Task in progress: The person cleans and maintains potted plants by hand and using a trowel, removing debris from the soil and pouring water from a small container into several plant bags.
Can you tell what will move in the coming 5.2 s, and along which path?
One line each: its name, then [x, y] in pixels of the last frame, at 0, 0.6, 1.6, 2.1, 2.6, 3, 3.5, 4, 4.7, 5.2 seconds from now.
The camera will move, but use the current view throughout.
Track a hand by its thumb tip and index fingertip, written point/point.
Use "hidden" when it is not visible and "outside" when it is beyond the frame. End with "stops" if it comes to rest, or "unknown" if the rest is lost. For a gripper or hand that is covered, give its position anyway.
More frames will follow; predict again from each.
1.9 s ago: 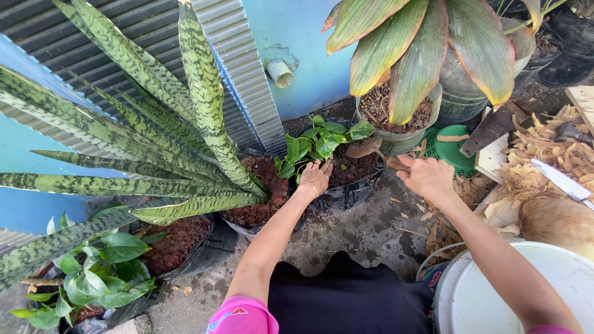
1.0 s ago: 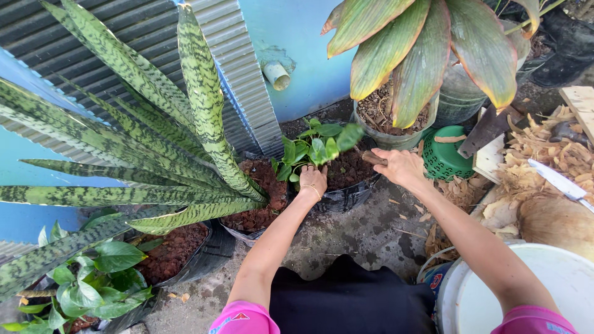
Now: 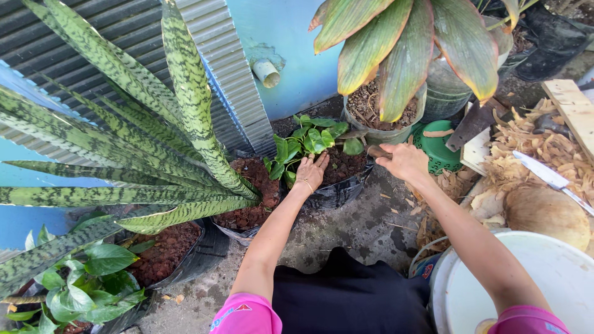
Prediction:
rusty trowel with wooden handle: [366, 142] [399, 141] [389, 168] [368, 148] [372, 152] [369, 148] [379, 157] [384, 164] [363, 167] [372, 169]
left hand: [319, 168]/[328, 155] [320, 182]/[335, 176] [305, 176]/[317, 175] [309, 188]/[321, 187] [308, 193]/[311, 183] [312, 181]/[309, 183] [304, 185]/[305, 186] [323, 175]/[349, 148] [304, 173]/[336, 144] [304, 176]/[323, 152]
right hand: [377, 160]/[383, 144] [420, 162]/[426, 147] [414, 191]/[417, 173] [386, 173]/[390, 155] [396, 176]/[397, 155] [390, 173]/[392, 153] [401, 187]/[404, 167] [412, 194]/[414, 170] [395, 194]/[397, 172] [407, 197]/[409, 175]

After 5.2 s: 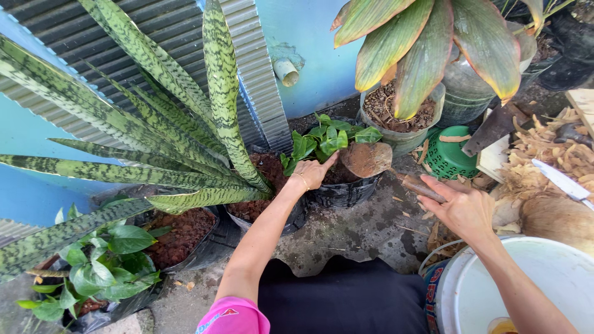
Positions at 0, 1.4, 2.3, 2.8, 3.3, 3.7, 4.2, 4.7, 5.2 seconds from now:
rusty trowel with wooden handle: [388, 169] [399, 171] [394, 174] [399, 170] [405, 166] [402, 170] [413, 168] [407, 165] [426, 169]
left hand: [318, 174]/[338, 150] [332, 157]/[357, 136] [340, 138]/[346, 156] [354, 173]/[376, 139] [352, 168]/[375, 138] [352, 167]/[381, 140] [344, 162]/[359, 134] [347, 167]/[365, 139] [355, 172]/[377, 142]
right hand: [422, 199]/[426, 177] [427, 204]/[436, 184] [431, 200]/[431, 182] [432, 198]/[435, 182] [433, 197]/[439, 180] [433, 202]/[438, 186] [441, 203]/[451, 184] [432, 199]/[442, 182] [450, 190]/[449, 194]

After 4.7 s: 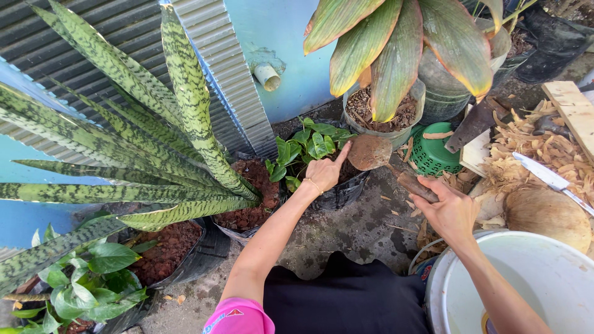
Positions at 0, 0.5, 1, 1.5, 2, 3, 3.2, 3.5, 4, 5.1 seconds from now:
rusty trowel with wooden handle: [387, 165] [406, 167] [394, 185] [392, 191] [392, 182] [394, 191] [390, 190] [383, 190] [403, 184] [375, 165]
left hand: [330, 170]/[346, 141] [338, 174]/[358, 143] [338, 175]/[366, 154] [339, 173]/[358, 150] [335, 174]/[340, 142] [334, 173]/[347, 146] [335, 173]/[344, 143] [341, 175]/[358, 148] [344, 162]/[341, 147] [312, 178]/[313, 174]
right hand: [413, 197]/[421, 180] [429, 187]/[429, 191] [419, 200]/[416, 217] [417, 205]/[415, 225] [413, 197]/[411, 207] [421, 208]/[412, 219] [416, 206]/[411, 219] [409, 203]/[403, 218] [427, 207]/[424, 217] [391, 190]/[401, 179]

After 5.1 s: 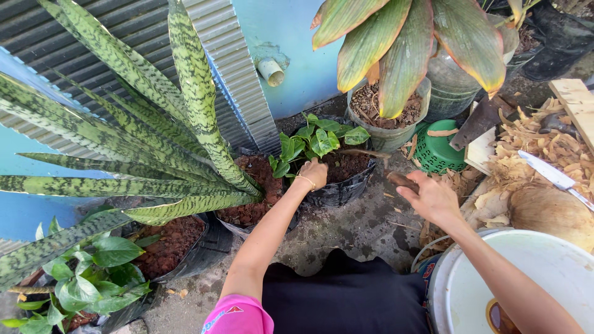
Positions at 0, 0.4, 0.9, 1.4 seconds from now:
rusty trowel with wooden handle: [384, 164] [393, 172] [380, 157] [373, 150]
right hand: [400, 190]/[411, 179] [413, 200]/[423, 184] [397, 182]/[406, 171] [388, 170]/[396, 157]

